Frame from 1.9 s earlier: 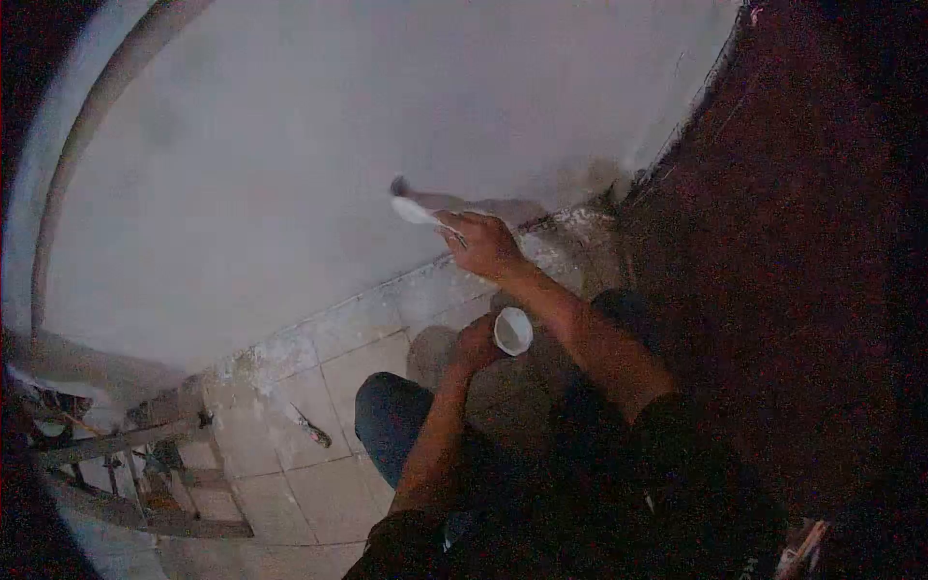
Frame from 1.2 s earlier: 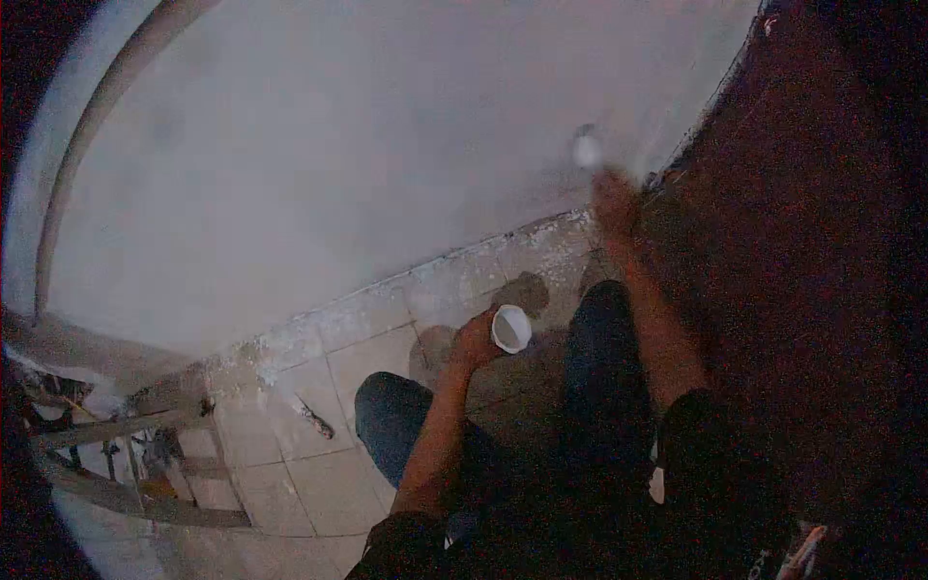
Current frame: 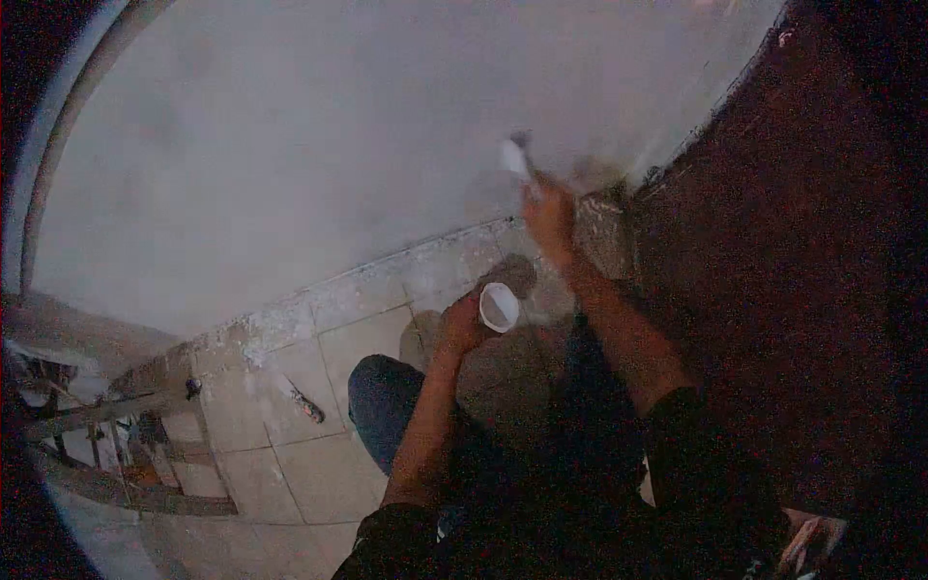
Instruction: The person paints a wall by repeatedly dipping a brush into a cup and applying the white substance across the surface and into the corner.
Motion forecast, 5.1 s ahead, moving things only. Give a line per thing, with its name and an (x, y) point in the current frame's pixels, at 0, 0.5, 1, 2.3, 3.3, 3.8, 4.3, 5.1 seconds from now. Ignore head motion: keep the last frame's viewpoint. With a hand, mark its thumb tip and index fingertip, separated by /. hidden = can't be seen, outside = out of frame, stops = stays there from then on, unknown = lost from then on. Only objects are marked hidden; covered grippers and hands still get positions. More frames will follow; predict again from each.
white paintbrush: (516, 159) (495, 197) (475, 253) (454, 250) (450, 192) (593, 162) (394, 214) (450, 206)
white paint cup: (499, 307) (448, 290) (452, 261) (440, 253) (430, 259) (482, 278) (492, 315) (502, 310)
left hand: (503, 327)/(489, 282) (463, 311)/(428, 266) (470, 273)/(438, 235) (461, 261)/(430, 233) (447, 278)/(402, 239) (489, 300)/(469, 249) (495, 324)/(486, 281) (493, 321)/(492, 286)
right hand: (522, 182)/(530, 168) (529, 204)/(535, 194) (492, 255)/(494, 249) (477, 250)/(482, 239) (484, 214)/(480, 197) (593, 191)/(597, 179) (422, 232)/(415, 216) (465, 229)/(465, 213)

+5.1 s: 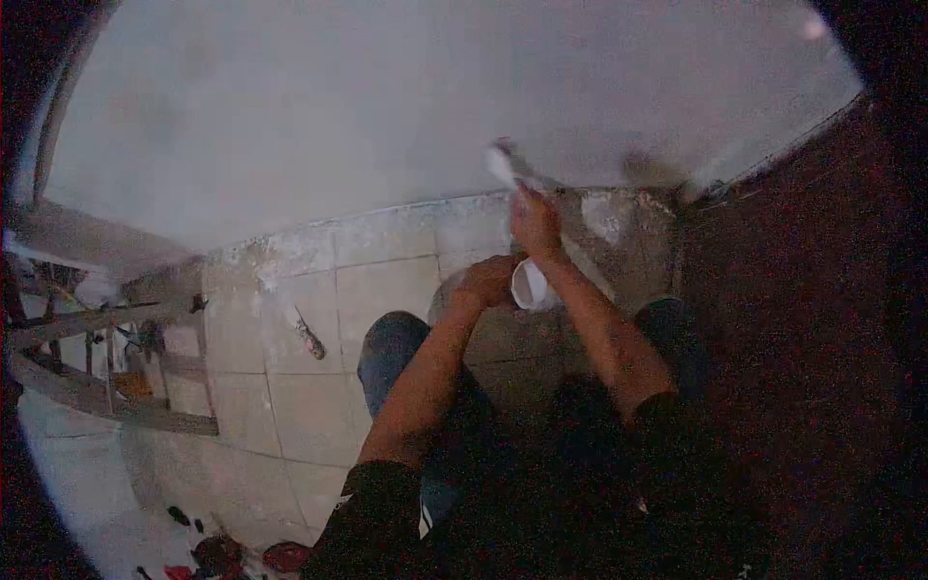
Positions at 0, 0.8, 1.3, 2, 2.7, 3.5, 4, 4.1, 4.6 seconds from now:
white paintbrush: (502, 167) (614, 166) (457, 173) (606, 170) (487, 169) (455, 190) (545, 145) (604, 96) (704, 19)
white paint cup: (531, 286) (533, 281) (517, 299) (546, 286) (519, 288) (510, 300) (515, 281) stops
left hand: (520, 295)/(526, 259) (524, 296)/(527, 259) (504, 289)/(505, 267) (541, 288)/(542, 263) (508, 301)/(510, 271) (496, 305)/(497, 278) (508, 286)/(513, 256) (519, 282)/(525, 252) (510, 295)/(521, 254)
right hand: (513, 194)/(515, 178) (607, 190)/(622, 188) (474, 201)/(476, 181) (599, 193)/(607, 192) (502, 190)/(503, 175) (475, 208)/(477, 193) (573, 163)/(572, 144) (639, 130)/(634, 108) (731, 90)/(729, 46)

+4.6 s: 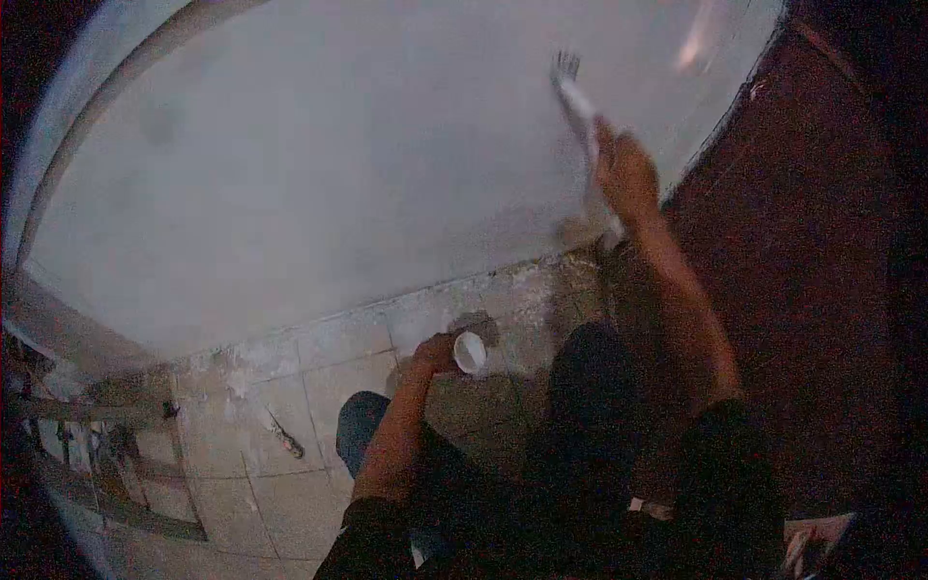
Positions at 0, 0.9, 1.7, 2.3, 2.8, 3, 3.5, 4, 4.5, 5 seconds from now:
white paintbrush: (576, 99) (647, 106) (695, 57) (525, 249) (490, 306) (486, 311) (481, 317) (472, 312) (499, 310) (563, 1)
white paint cup: (468, 352) (469, 354) (479, 342) (440, 330) (459, 315) (470, 318) (473, 320) (458, 317) (452, 318) (467, 322)
left hand: (463, 368)/(466, 331) (466, 377)/(465, 330) (483, 361)/(467, 313) (450, 348)/(417, 308) (475, 325)/(454, 294) (480, 330)/(465, 294) (485, 331)/(470, 295) (468, 328)/(443, 295) (461, 331)/(433, 299) (476, 340)/(452, 299)
right hand: (605, 149)/(598, 114) (664, 149)/(661, 121) (715, 97)/(715, 74) (550, 261)/(554, 255) (514, 306)/(512, 297) (501, 315)/(506, 310) (492, 323)/(496, 320) (493, 309)/(499, 303) (521, 304)/(526, 292) (620, 30)/(622, 21)

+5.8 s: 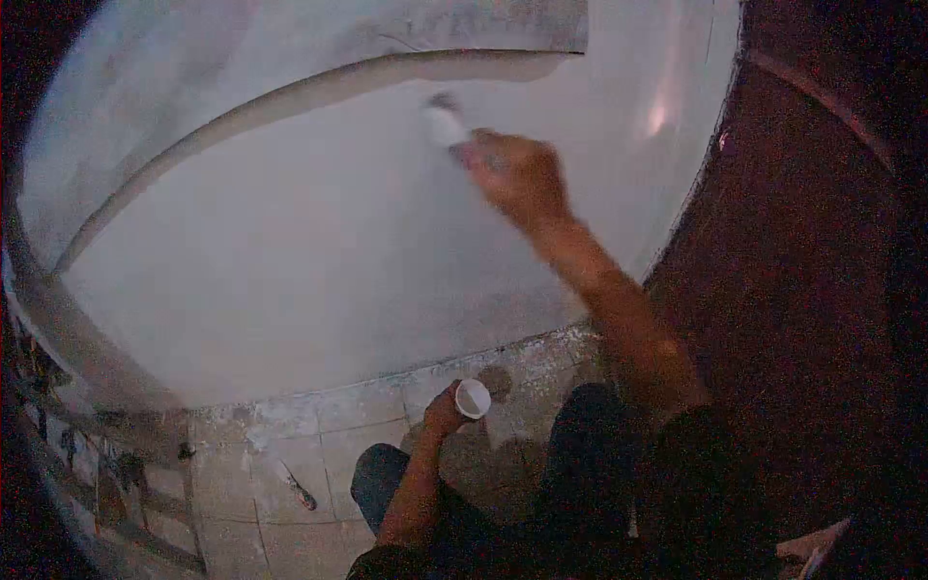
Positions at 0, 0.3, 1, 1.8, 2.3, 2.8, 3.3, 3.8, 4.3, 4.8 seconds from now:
white paintbrush: (448, 129) (463, 124) (550, 127) (680, 155) (513, 241) (646, 233) (524, 342) (489, 388) (485, 386) (497, 380)
white paint cup: (471, 399) (477, 400) (480, 400) (480, 404) (488, 410) (483, 408) (466, 386) (478, 390) stops
left hand: (480, 414)/(465, 380) (482, 414)/(467, 381) (485, 417)/(470, 378) (484, 417)/(473, 381) (495, 423)/(482, 391) (491, 414)/(474, 392) (482, 401)/(451, 370) (485, 401)/(472, 369) (490, 400)/(479, 366) (494, 398)/(481, 368)
right hand: (463, 154)/(474, 137) (487, 148)/(496, 129) (555, 154)/(566, 147) (679, 167)/(688, 160) (535, 265)/(537, 246) (649, 252)/(656, 249) (544, 347)/(547, 345) (504, 391)/(506, 383) (488, 392)/(491, 382) (518, 359)/(527, 373)

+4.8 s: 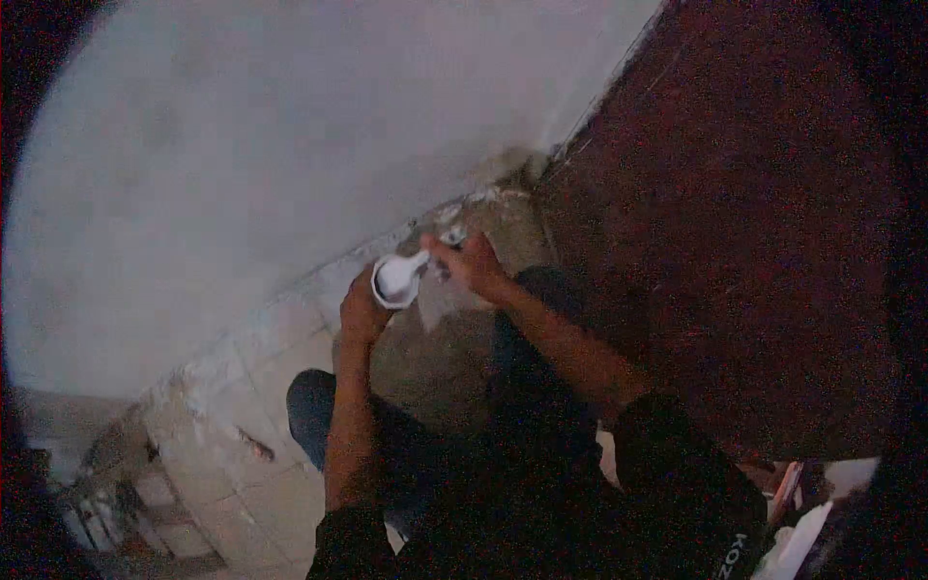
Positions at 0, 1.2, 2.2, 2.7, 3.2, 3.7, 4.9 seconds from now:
white paintbrush: (405, 270) (618, 24) outside (541, 146) (620, 26) (538, 150) (543, 157)
white paint cup: (394, 281) (400, 263) (396, 272) (410, 297) (405, 289) (395, 317) (409, 324)
left hand: (409, 289)/(385, 255) (410, 280)/(387, 246) (411, 284)/(389, 252) (421, 313)/(397, 272) (413, 306)/(392, 269) (400, 332)/(376, 297) (412, 336)/(393, 302)
right hand: (425, 238)/(442, 253) (623, 15)/(621, 5) (638, 8)/outside (531, 170)/(530, 155) (618, 37)/(618, 20) (527, 172)/(523, 159) (514, 176)/(514, 166)

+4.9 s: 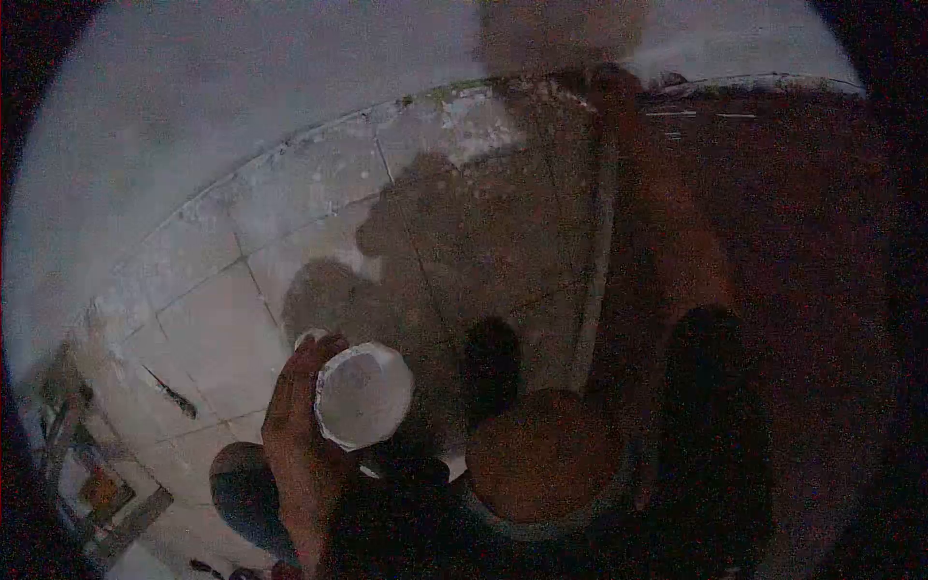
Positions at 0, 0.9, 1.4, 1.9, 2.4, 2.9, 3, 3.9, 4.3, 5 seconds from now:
white paintbrush: (650, 81) (625, 79) (638, 78) hidden (450, 427) (328, 558) (303, 573) (280, 473) (262, 517) (432, 564)
white paint cup: (362, 396) (379, 406) (369, 389) (350, 354) (334, 325) (346, 352) (338, 342) (323, 356) (316, 377) (374, 397)
left hand: (366, 411)/(331, 344) (362, 410)/(350, 352) (370, 411)/(336, 338) (342, 382)/(308, 308) (363, 370)/(292, 277) (355, 373)/(304, 286) (347, 365)/(299, 281) (343, 393)/(284, 291) (344, 414)/(270, 303) (388, 429)/(349, 344)
right hand: (594, 84)/(598, 69) (624, 71)/(628, 62) (657, 65)/(660, 61) unknown

